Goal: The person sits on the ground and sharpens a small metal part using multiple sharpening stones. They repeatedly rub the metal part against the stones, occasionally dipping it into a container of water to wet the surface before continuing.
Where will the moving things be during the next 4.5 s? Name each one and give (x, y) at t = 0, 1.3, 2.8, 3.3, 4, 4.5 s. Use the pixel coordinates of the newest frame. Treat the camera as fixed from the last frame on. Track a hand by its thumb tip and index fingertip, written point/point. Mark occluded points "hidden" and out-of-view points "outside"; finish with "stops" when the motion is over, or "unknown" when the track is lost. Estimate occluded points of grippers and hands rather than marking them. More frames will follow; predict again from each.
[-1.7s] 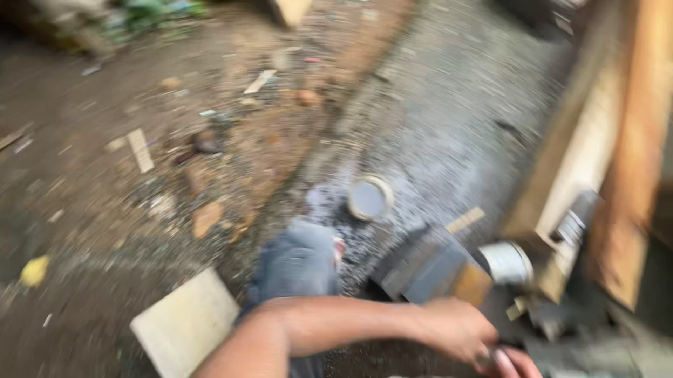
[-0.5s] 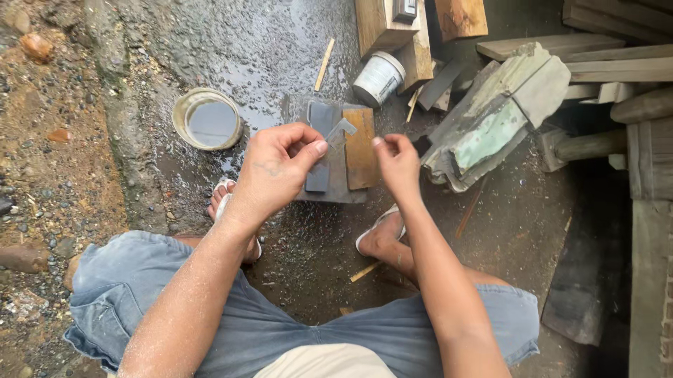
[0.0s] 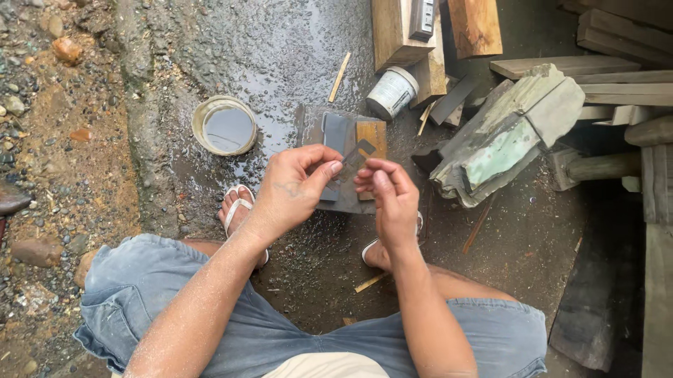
small dark metal blade with holes: hidden (459, 201) (434, 35) (434, 17) hidden hidden
thin grey notched metal plate: (359, 151) hidden (407, 45) hidden hidden hidden
left hand: (337, 166)/(338, 161) (360, 162)/(357, 169) (410, 53)/(406, 50) (416, 97)/(420, 86) (414, 101)/(411, 97) (407, 100)/(403, 97)
right hand: (380, 172)/(372, 161) (467, 196)/(461, 192) (435, 22)/(435, 25) (434, 21)/(437, 17) (428, 23)/(426, 18) (419, 25)/(416, 18)

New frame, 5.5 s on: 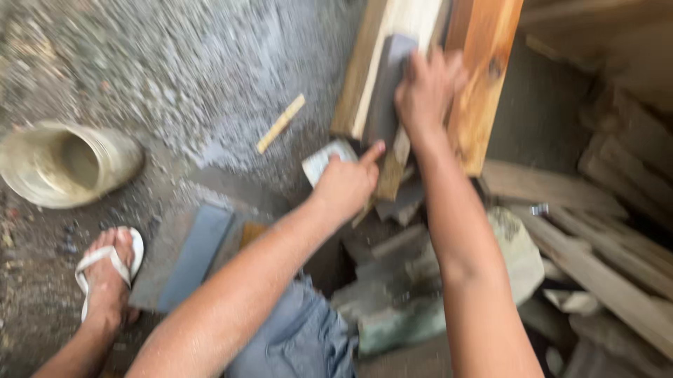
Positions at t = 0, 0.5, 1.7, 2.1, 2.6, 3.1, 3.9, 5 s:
left hand: (361, 182)/(363, 171) (360, 184)/(360, 175) (359, 184)/(361, 172) (362, 181)/(361, 174) (363, 175)/(361, 172) (362, 180)/(364, 169) (353, 178)/(353, 176) (265, 216)/(261, 204)
right hand: (411, 94)/(407, 79) (408, 102)/(404, 92) (410, 98)/(403, 82) (407, 92)/(404, 81) (408, 101)/(403, 91) (399, 119)/(397, 102) (407, 95)/(400, 81) (399, 129)/(404, 120)

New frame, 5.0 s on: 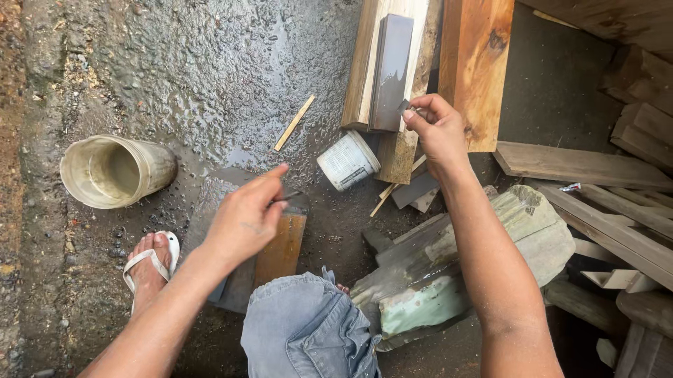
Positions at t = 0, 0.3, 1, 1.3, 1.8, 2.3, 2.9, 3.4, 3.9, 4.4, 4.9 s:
small dark metal blade with holes: (410, 109) (417, 94) (410, 86) (414, 87) (415, 46) (417, 79) (422, 69) (425, 60) (428, 99) (433, 83) (438, 35)
left hand: (282, 205)/(276, 194) (334, 188)/(341, 177) (367, 163)/(369, 153) (368, 164)/(369, 152) (369, 164)/(371, 154) (369, 163)/(369, 156) (370, 163)/(370, 157) (370, 164)/(371, 159) (389, 163)/(389, 157) (397, 162)/(401, 147) (394, 162)/(394, 152)
right hand: (406, 115)/(410, 106) (412, 91)/(415, 86) (406, 87)/(415, 79) (400, 97)/(411, 94) (407, 59)/(413, 55) (408, 70)/(413, 63) (415, 63)/(419, 63) (417, 77)/(425, 76) (415, 84)/(424, 80) (419, 70)/(426, 64) (424, 57)/(436, 44)

